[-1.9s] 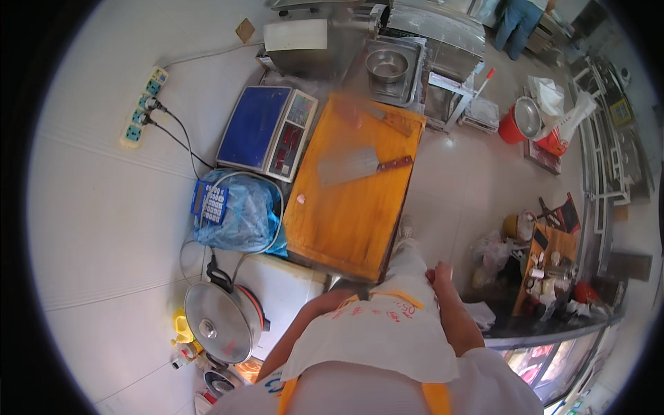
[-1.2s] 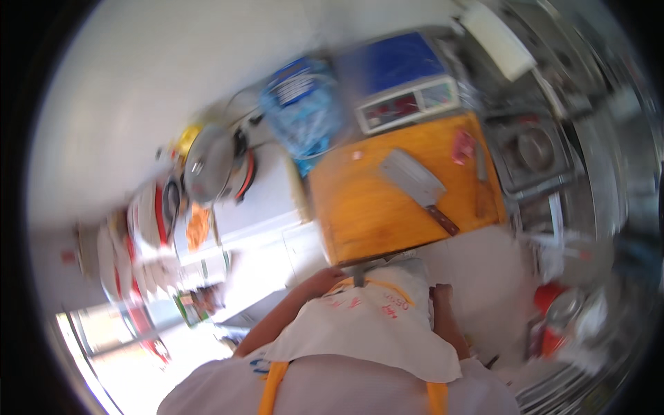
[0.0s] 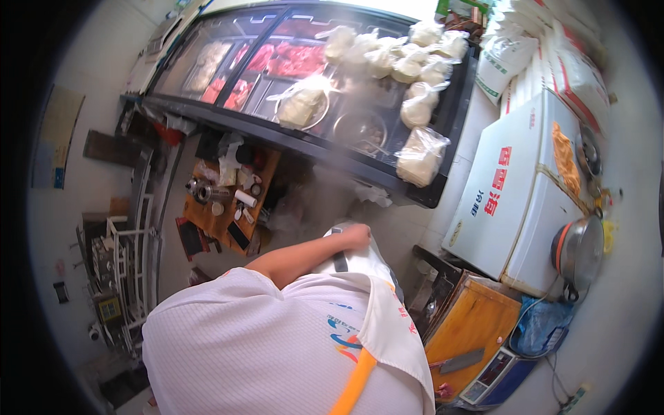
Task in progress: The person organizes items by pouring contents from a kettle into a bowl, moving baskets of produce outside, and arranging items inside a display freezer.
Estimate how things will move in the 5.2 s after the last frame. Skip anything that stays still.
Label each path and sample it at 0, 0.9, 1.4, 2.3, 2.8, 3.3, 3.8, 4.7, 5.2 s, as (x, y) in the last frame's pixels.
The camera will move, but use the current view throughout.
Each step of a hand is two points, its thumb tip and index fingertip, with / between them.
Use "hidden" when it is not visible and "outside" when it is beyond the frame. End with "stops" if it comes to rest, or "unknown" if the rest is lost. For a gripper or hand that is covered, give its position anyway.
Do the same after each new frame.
strip of raw red meat: (444, 391) (444, 391) (444, 391) (444, 391) (444, 386) (465, 404) (452, 387) (470, 385) (490, 377)
left hand: (368, 241)/(368, 240) (342, 194)/(344, 197) (341, 199)/(337, 203) (373, 222)/(372, 218) (375, 227)/(373, 224) (373, 228)/(371, 224) (368, 229)/(366, 224) (360, 229)/(357, 226) (363, 231)/(360, 228)
right hand: (409, 309)/(407, 311) (400, 283)/(400, 288) (396, 303)/(390, 308) (438, 399)/(434, 400) (451, 385)/(445, 385) (463, 408)/(466, 404) (457, 386)/(452, 388) (473, 385)/(473, 383) (491, 377)/(490, 375)

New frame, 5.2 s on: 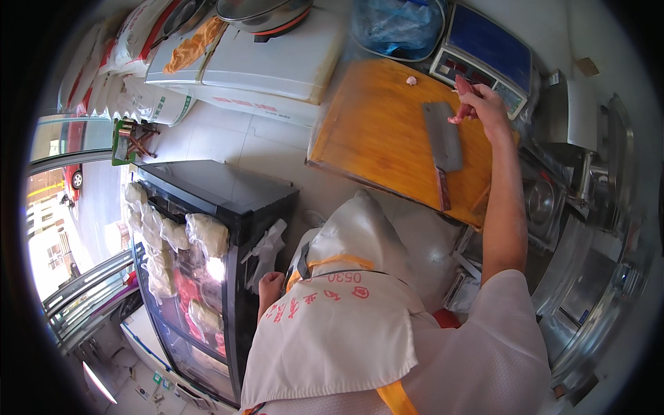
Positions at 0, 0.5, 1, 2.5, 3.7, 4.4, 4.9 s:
strip of raw red meat: (464, 100) (484, 136) (485, 136) hidden hidden hidden hidden
small pale meat scrap: (412, 81) (412, 81) (412, 81) (413, 396) outside outside outside
left hand: (282, 276)/(282, 276) (290, 238)/(289, 237) (407, 90)/(405, 86) outside/(416, 412) outside outside outside
right hand: (466, 96)/(464, 95) (483, 138)/(487, 132) (497, 202)/(498, 201) outside outside outside outside

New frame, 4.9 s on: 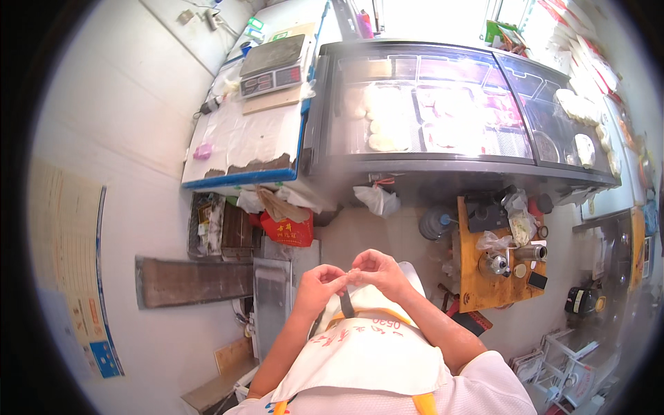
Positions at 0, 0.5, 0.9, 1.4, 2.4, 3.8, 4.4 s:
small pale meat scrap: (353, 272) (406, 217) (388, 181) (378, 136) hidden hidden hidden
sliding glass freezer lid: (425, 106) (420, 108) (429, 116) (466, 112) (477, 109) stops
left hand: (346, 279)/(344, 277) (336, 115)/(328, 108) (345, 112)/(340, 109) (433, 103)/(437, 101) (434, 141)/(434, 138) (424, 130)/(426, 122) (426, 131)/(428, 129)
right hand: (355, 274)/(357, 266) (408, 208)/(414, 209) (390, 181)/(394, 183) (379, 138)/(383, 143) (448, 151)/(448, 152) (456, 140)/(455, 143) (446, 134)/(445, 132)

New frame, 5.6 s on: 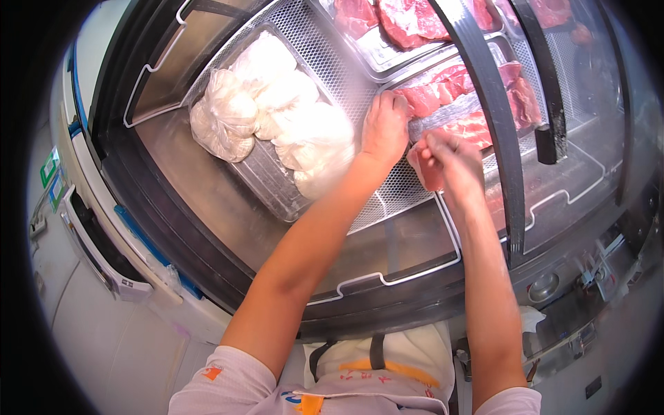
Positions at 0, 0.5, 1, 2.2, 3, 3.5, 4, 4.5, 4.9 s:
sliding glass freezer lid: (558, 109) (558, 109) (576, 93) (396, 158) (388, 164) (448, 203) stops
left hand: (404, 115)/(403, 105) (379, 170)/(381, 157) (547, 121)/(543, 100) (239, 257)/(231, 243) (233, 270)/(226, 263) (373, 342)/(373, 339) (393, 310)/(391, 305) (427, 302)/(424, 297) (461, 317)/(455, 319)
right hand: (432, 139)/(424, 138) (467, 277)/(454, 277) (452, 318)/(454, 314) (437, 321)/(437, 317) (431, 344)/(431, 343) (436, 341)/(437, 340) (432, 347)/(432, 348) (418, 357)/(416, 357) (426, 349)/(423, 349)

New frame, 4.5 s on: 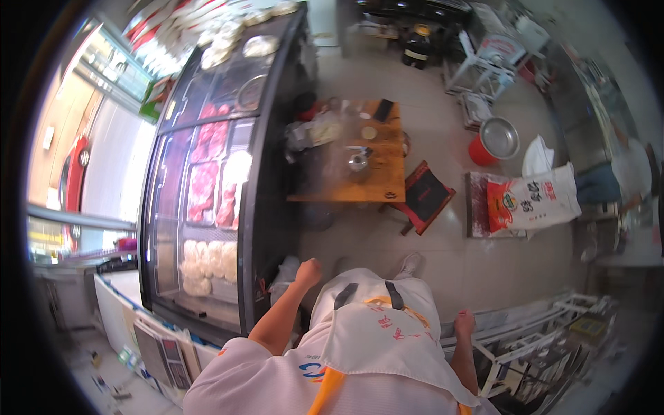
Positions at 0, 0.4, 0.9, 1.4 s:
left hand: (319, 266)/(318, 267) (371, 246)/(371, 252) (417, 220)/(414, 225) (452, 134)/(445, 136)
right hand: (459, 313)/(459, 316) (471, 300)/(469, 304) (506, 228)/(507, 232) (527, 162)/(529, 165)

